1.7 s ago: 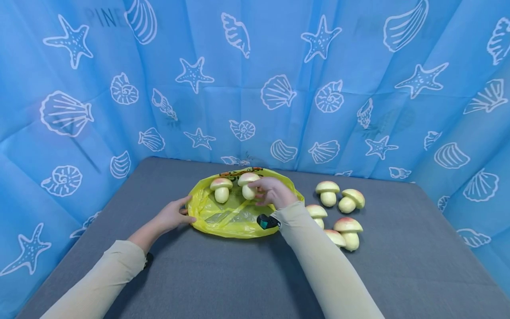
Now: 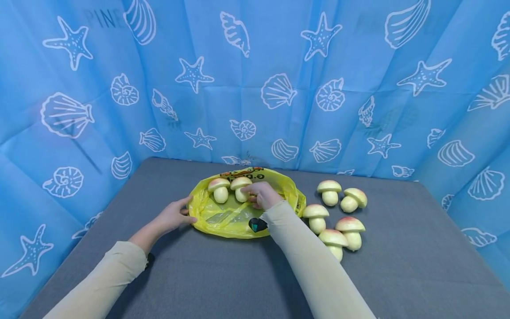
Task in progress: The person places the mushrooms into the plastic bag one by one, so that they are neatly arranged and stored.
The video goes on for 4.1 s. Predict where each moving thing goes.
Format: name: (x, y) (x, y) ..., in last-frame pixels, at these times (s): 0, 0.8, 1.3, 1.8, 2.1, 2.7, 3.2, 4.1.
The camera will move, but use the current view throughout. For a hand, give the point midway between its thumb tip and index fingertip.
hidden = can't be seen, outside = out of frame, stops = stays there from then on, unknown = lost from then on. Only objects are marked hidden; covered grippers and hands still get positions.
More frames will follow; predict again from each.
right hand: (251, 189) (252, 188) (256, 188) (268, 182) (275, 181) (289, 177) (304, 176) (325, 179)

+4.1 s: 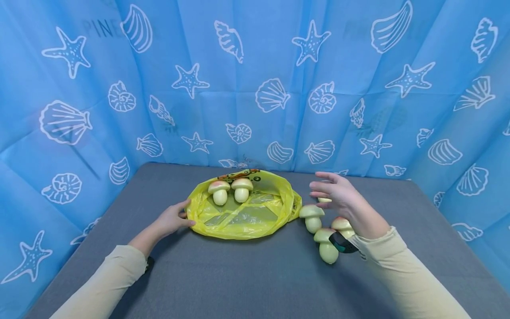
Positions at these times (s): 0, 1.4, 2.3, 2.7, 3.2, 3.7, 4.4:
right hand: (319, 178) (344, 196) (351, 209) (352, 212) (353, 216) (352, 221) (350, 221)

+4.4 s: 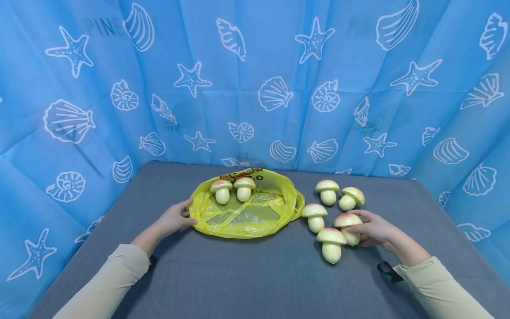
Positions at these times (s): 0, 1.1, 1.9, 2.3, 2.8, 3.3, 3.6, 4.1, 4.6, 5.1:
cream toy mushroom with pink-tinted cap: (349, 227) (350, 207) (326, 192) (314, 189) (297, 187) (284, 189) (276, 188) (270, 188) stops
right hand: (353, 221) (356, 202) (331, 189) (319, 186) (302, 186) (289, 189) (281, 189) (274, 189) stops

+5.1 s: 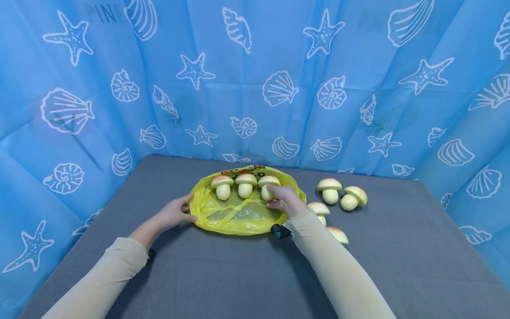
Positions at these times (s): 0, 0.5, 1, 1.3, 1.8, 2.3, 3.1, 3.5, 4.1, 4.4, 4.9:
right hand: (273, 188) (274, 187) (276, 189) (279, 189) (282, 191) (290, 189) (312, 189) (320, 189) (330, 200) (333, 208) (335, 222)

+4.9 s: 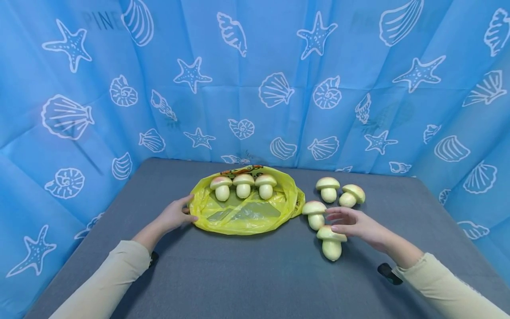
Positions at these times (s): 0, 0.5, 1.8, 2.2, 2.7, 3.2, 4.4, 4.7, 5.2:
cream toy mushroom with pink-tinted cap: (331, 242) (330, 241) (330, 224) (324, 220) (315, 220) (301, 209) (275, 204) (270, 202) (260, 202)
right hand: (333, 219) (334, 229) (335, 212) (330, 211) (319, 211) (306, 199) (283, 197) (279, 197) (269, 197)

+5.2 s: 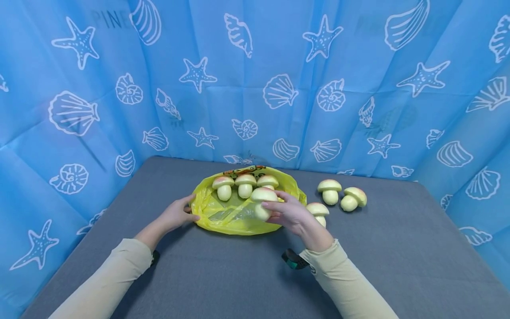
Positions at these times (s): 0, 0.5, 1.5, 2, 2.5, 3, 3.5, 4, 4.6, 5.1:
cream toy mushroom with pink-tinted cap: (263, 202) (255, 202) (240, 205) (230, 206) (220, 207) (214, 208) stops
right hand: (272, 197) (263, 197) (246, 200) (238, 203) (228, 203) (225, 205) (229, 208) (236, 207) (253, 204) (270, 204)

